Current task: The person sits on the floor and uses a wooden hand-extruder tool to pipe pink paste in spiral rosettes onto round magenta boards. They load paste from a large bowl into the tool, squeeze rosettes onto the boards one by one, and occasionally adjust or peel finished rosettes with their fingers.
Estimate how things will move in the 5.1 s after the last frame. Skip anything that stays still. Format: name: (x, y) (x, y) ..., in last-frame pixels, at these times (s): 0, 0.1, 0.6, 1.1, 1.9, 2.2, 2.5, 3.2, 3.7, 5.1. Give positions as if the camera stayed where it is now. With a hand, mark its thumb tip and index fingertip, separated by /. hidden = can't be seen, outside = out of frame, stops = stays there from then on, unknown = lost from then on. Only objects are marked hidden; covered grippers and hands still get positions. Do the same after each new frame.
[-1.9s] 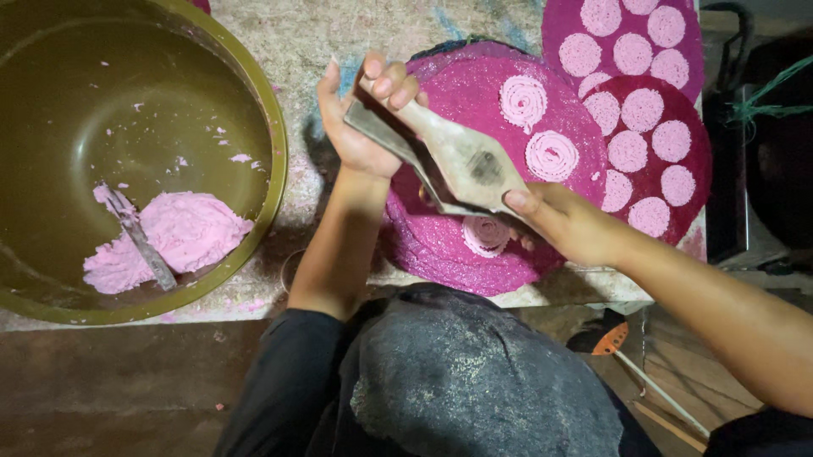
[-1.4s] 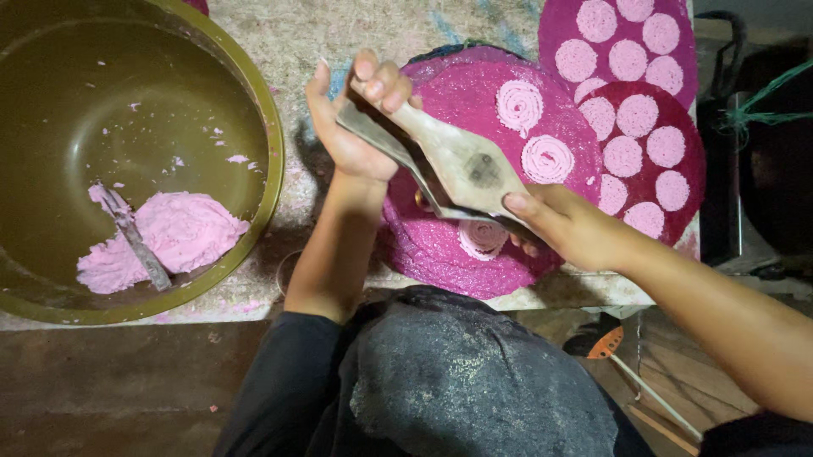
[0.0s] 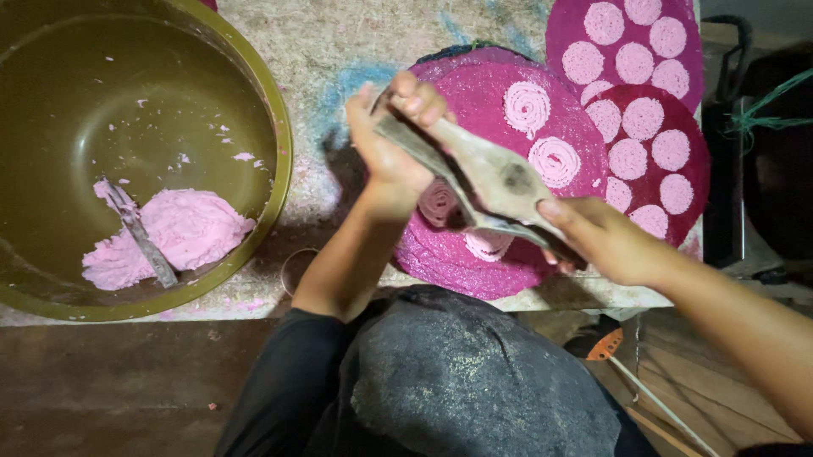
wooden hand extruder with brass nozzle: (483, 178) (508, 165) (446, 151) (539, 154) (550, 132) (584, 150) (620, 165) (547, 157) (534, 143) (521, 126)
left hand: (366, 84)/(400, 99) (391, 77)/(425, 89) (317, 50)/(360, 68) (437, 33)/(472, 54) (456, 159)/(464, 134) (417, 177)/(439, 154) (409, 183)/(430, 163) (436, 33)/(496, 64) (434, 39)/(478, 72) (420, 13)/(460, 47)
right hand: (544, 203)/(548, 253) (564, 194)/(567, 241) (500, 184)/(502, 226) (592, 191)/(581, 225) (588, 179)/(559, 202) (621, 209)/(565, 207) (649, 231)/(593, 209) (589, 184)/(576, 232) (578, 170)/(572, 197) (569, 153)/(556, 178)

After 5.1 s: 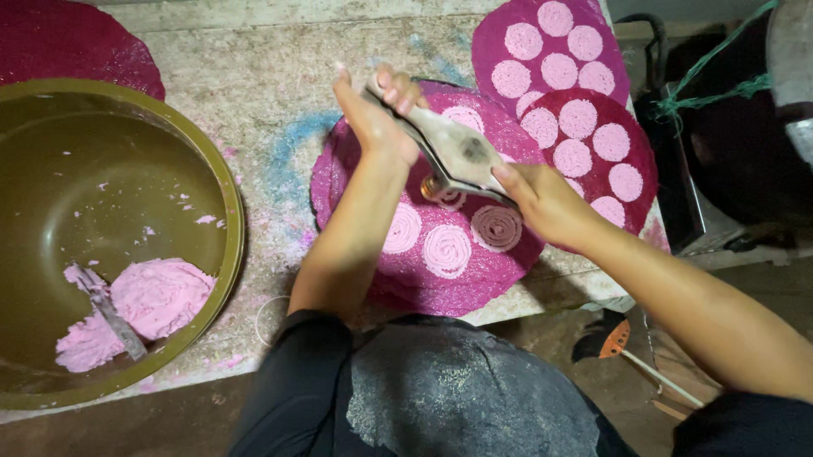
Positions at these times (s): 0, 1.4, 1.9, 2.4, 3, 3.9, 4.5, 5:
wooden hand extruder with brass nozzle: (452, 149) (453, 108) (461, 104) (542, 155) (581, 191) (632, 217) (626, 188) (324, 393)
left hand: (340, 66)/(381, 89) (374, 63)/(414, 55) (405, 163)/(400, 136) (437, 215)/(444, 193) (448, 219)/(448, 190) (429, 228)/(434, 212) (161, 261)/(164, 254) (349, 370)/(376, 325)
right hand: (497, 166)/(498, 189) (489, 125)/(489, 151) (492, 129)/(486, 156) (571, 207)/(536, 215) (602, 248)/(559, 245) (636, 281)/(584, 271) (624, 264)/(568, 257) (418, 422)/(438, 370)

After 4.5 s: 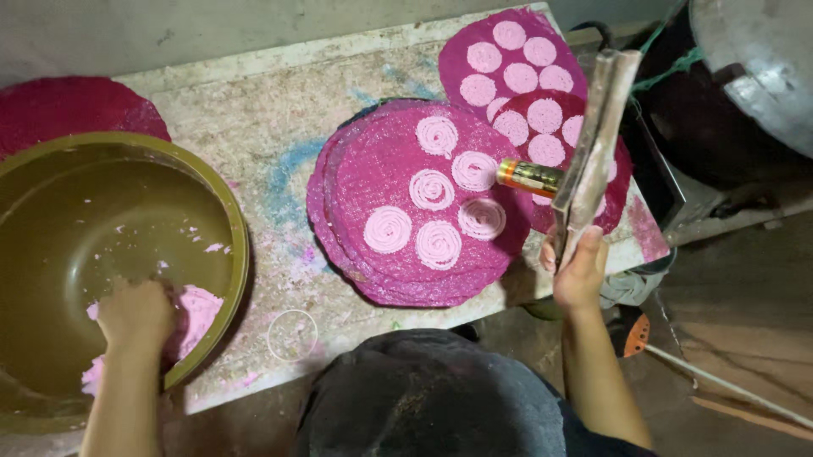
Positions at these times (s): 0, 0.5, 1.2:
wooden hand extruder with brass nozzle: (587, 165) (330, 377) (257, 379)
left hand: (175, 294)/(177, 289) (353, 357)/(372, 310) (229, 409)/(247, 361)
right hand: (599, 232)/(551, 238) (420, 391)/(432, 341) (482, 376)/(494, 337)

